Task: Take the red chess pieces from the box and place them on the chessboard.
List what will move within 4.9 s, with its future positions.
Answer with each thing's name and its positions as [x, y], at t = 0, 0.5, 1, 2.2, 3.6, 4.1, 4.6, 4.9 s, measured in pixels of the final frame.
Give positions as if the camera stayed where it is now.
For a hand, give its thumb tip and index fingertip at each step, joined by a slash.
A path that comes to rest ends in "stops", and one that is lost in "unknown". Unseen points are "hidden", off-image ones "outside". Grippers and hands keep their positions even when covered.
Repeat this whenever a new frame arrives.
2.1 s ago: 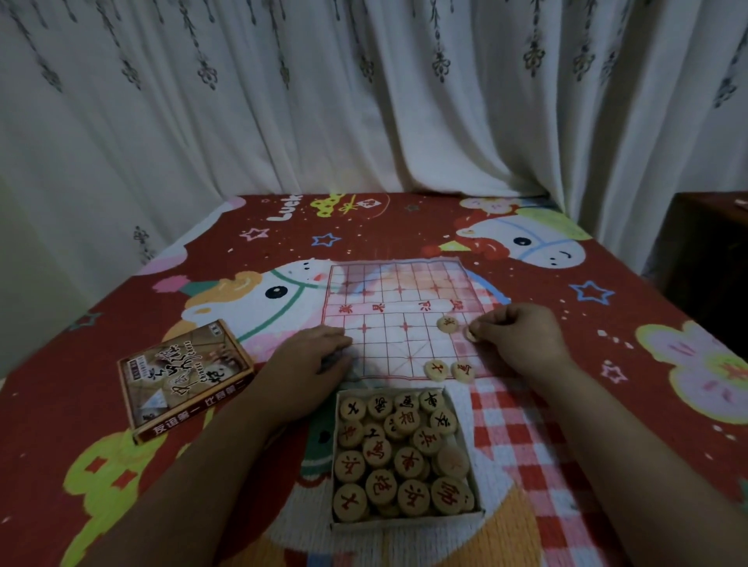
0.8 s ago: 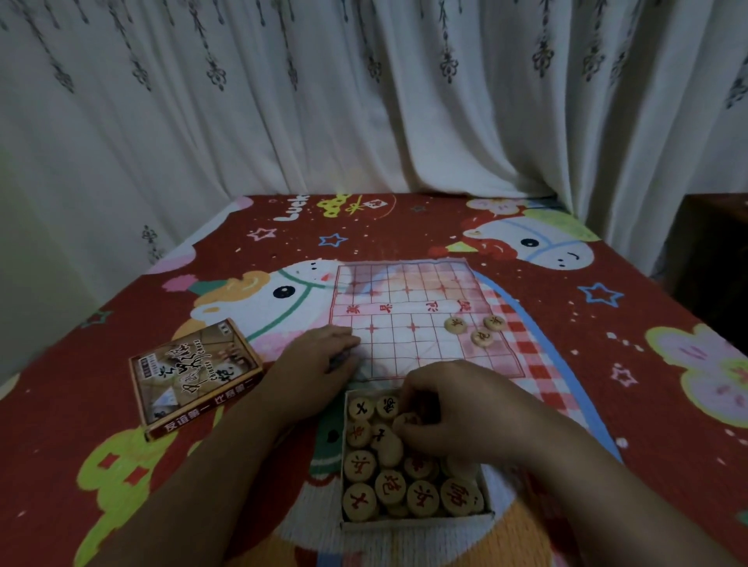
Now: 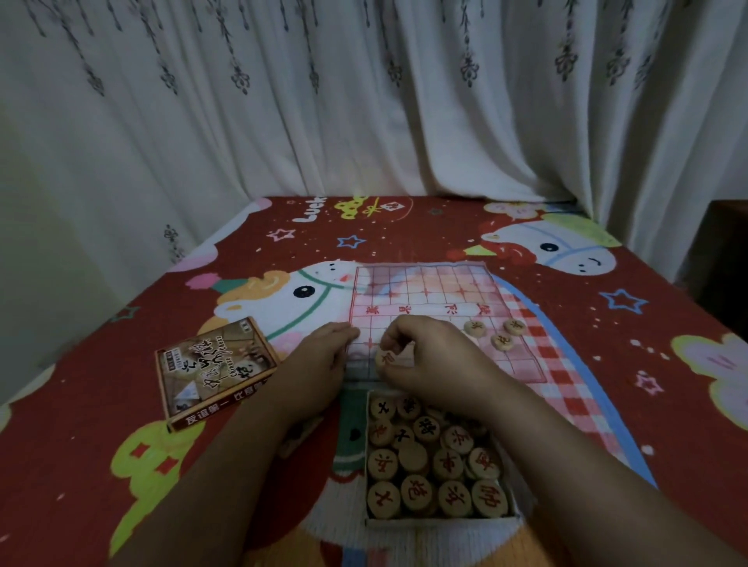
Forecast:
round wooden red elephant piece: [386, 360] [371, 372] [392, 372] hidden [395, 371] stops
round wooden red chariot piece: [380, 433] [380, 433] [380, 433] [393, 377] [350, 370] [348, 373] hidden hidden
round wooden red soldier piece: [457, 440] [457, 440] [457, 440] [457, 440] [457, 440] [457, 440] [458, 439] [450, 454]
left hand: [342, 346]/[359, 320] [341, 349]/[359, 325] [342, 345]/[358, 322] [346, 336]/[360, 316] [356, 379]/[359, 357] [357, 372]/[358, 345] [397, 380]/[401, 364] [410, 393]/[418, 375]
right hand: [380, 361]/[381, 348] [365, 373]/[363, 360] [387, 373]/[388, 366] [389, 377]/[393, 373] [470, 340]/[465, 348] [470, 340]/[464, 345] [462, 447]/[440, 422] [461, 453]/[449, 437]

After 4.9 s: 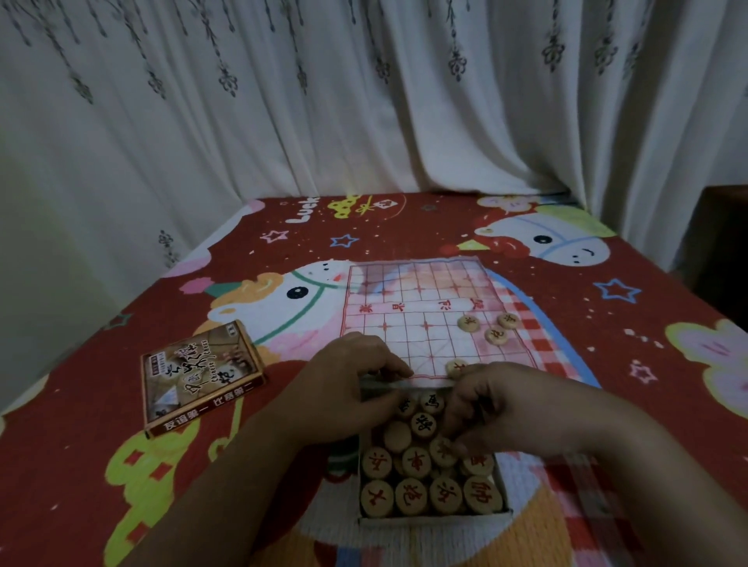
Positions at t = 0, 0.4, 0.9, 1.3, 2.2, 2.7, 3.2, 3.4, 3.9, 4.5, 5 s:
round wooden red soldier piece: [443, 450] [439, 450] [441, 410] [444, 400] [475, 330] [423, 319] stops
round wooden red chariot piece: [416, 462] [416, 462] [416, 462] [416, 462] [377, 337] [360, 330] [394, 331] [483, 336] [556, 362] [551, 368] [543, 368]
left hand: [402, 390]/[410, 372] [398, 396]/[417, 380] [401, 429]/[421, 410] [406, 465]/[433, 432] [386, 346]/[372, 334] [372, 344]/[358, 332] [410, 343]/[398, 329] [493, 351]/[480, 332] [554, 370]/[537, 353] [539, 365]/[528, 343] [409, 342]/[413, 339]
right hand: [454, 449]/[441, 433] [438, 462]/[419, 431] [438, 420]/[434, 407] [440, 408]/[437, 396] [467, 332]/[468, 319] [423, 317]/[425, 312] [500, 315]/[492, 318] [534, 325]/[524, 326] [552, 338]/[541, 336] [549, 336]/[540, 334] [523, 339]/[518, 341]

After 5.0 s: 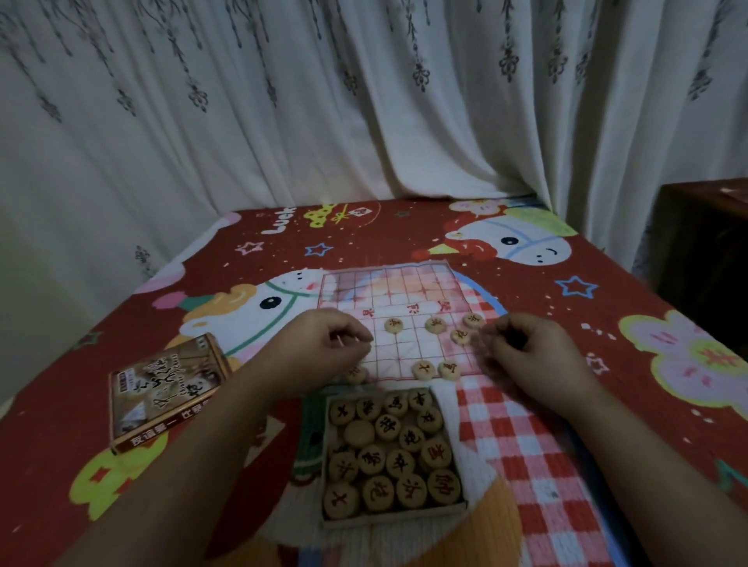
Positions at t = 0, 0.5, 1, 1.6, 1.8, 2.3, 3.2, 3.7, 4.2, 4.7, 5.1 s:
round wooden red horse piece: [436, 454] [435, 454] [438, 455] [431, 346] [404, 345] [464, 339] [486, 334] [456, 343] [451, 362] [474, 362] hidden
round wooden red horse piece: [359, 433] [360, 432] [369, 428] [372, 401] [333, 353] [340, 355] [352, 362] stops
left hand: [371, 346]/[376, 343] [366, 428]/[383, 400] [378, 429]/[383, 412] [365, 385]/[376, 373] [326, 349]/[338, 343] [332, 350]/[344, 341] [347, 357]/[357, 350] stops
right hand: [482, 338]/[476, 340] [441, 462]/[416, 437] [441, 465]/[439, 443] [428, 346]/[426, 338] [405, 340]/[403, 335] [462, 335]/[459, 336] [486, 317]/[484, 321] [454, 335]/[452, 339] [448, 355]/[445, 358] [473, 354]/[469, 360] [443, 357]/[440, 357]

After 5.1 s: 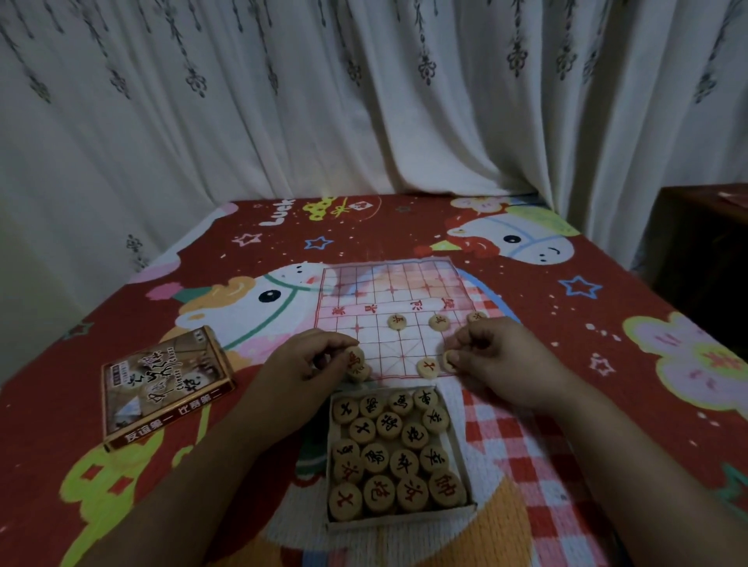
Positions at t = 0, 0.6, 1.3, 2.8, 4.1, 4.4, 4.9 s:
round wooden red horse piece: [353, 358] [358, 359] [387, 353] [334, 375] stops
round wooden red general piece: [445, 488] [445, 488] hidden hidden [434, 415] [405, 353] [402, 368]
left hand: [346, 352]/[359, 345] [351, 353]/[364, 344] [359, 340]/[375, 323] [320, 373]/[326, 337] [359, 470]/[349, 453] [353, 469]/[348, 451] [348, 467]/[344, 450]
right hand: [449, 355]/[445, 356] [448, 341]/[443, 344] [387, 359]/[383, 333] [357, 344]/[354, 332] [434, 409]/[439, 404] [407, 349]/[411, 350] [401, 358]/[400, 363]

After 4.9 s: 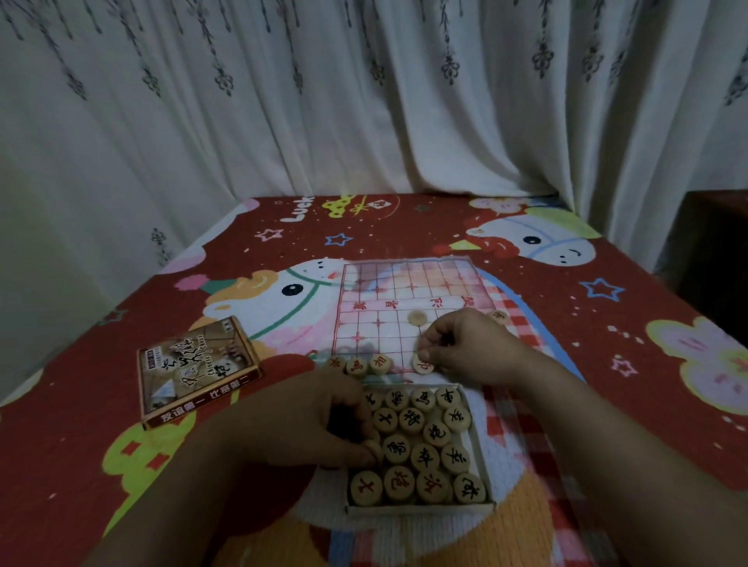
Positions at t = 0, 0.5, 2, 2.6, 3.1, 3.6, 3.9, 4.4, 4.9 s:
round wooden red soldier piece: [370, 451] [384, 406] [418, 318] [377, 315] stops
left hand: [375, 453]/[370, 436] [388, 405]/[379, 399] [340, 312]/[345, 322] [331, 320]/[334, 332] [332, 321]/[335, 333] [329, 321]/[335, 332] [338, 322]/[344, 330] [381, 382]/[389, 382] [382, 461]/[393, 444]
right hand: [422, 352]/[422, 357] [440, 338]/[432, 336] [412, 321]/[420, 314] [372, 307]/[382, 310] [371, 312]/[383, 311] [406, 307]/[409, 303] [427, 332]/[423, 328] [428, 386]/[418, 376] [405, 494]/[385, 455]

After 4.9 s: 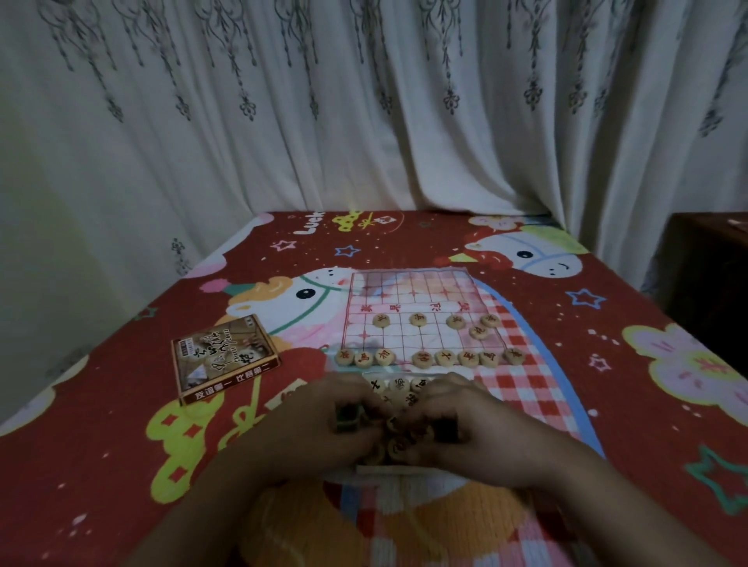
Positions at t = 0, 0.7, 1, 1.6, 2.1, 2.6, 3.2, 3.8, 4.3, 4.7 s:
round wooden red advisor piece: [371, 452] [371, 452] [368, 396] [365, 325] [341, 315] [343, 316] [365, 310] [463, 311] [403, 351] [403, 355]
round wooden red cannon piece: [399, 450] [399, 452] [407, 402] [420, 326] [359, 316] [353, 321] [352, 304] stops
left hand: [385, 426]/[395, 414] [377, 456]/[381, 435] [380, 418]/[383, 408] [357, 321]/[361, 315] [333, 309]/[337, 305] [335, 310]/[339, 306] [356, 305]/[356, 299] [350, 311]/[354, 305] [353, 317]/[359, 311] [350, 315]/[355, 311]
right hand: [404, 453]/[388, 424] [398, 455]/[404, 445] [409, 395]/[396, 391] [427, 349]/[420, 323] [369, 324]/[369, 322] [370, 325]/[371, 330] [364, 322]/[362, 295] [456, 318]/[456, 303] [395, 352]/[399, 333] [395, 357]/[401, 336]

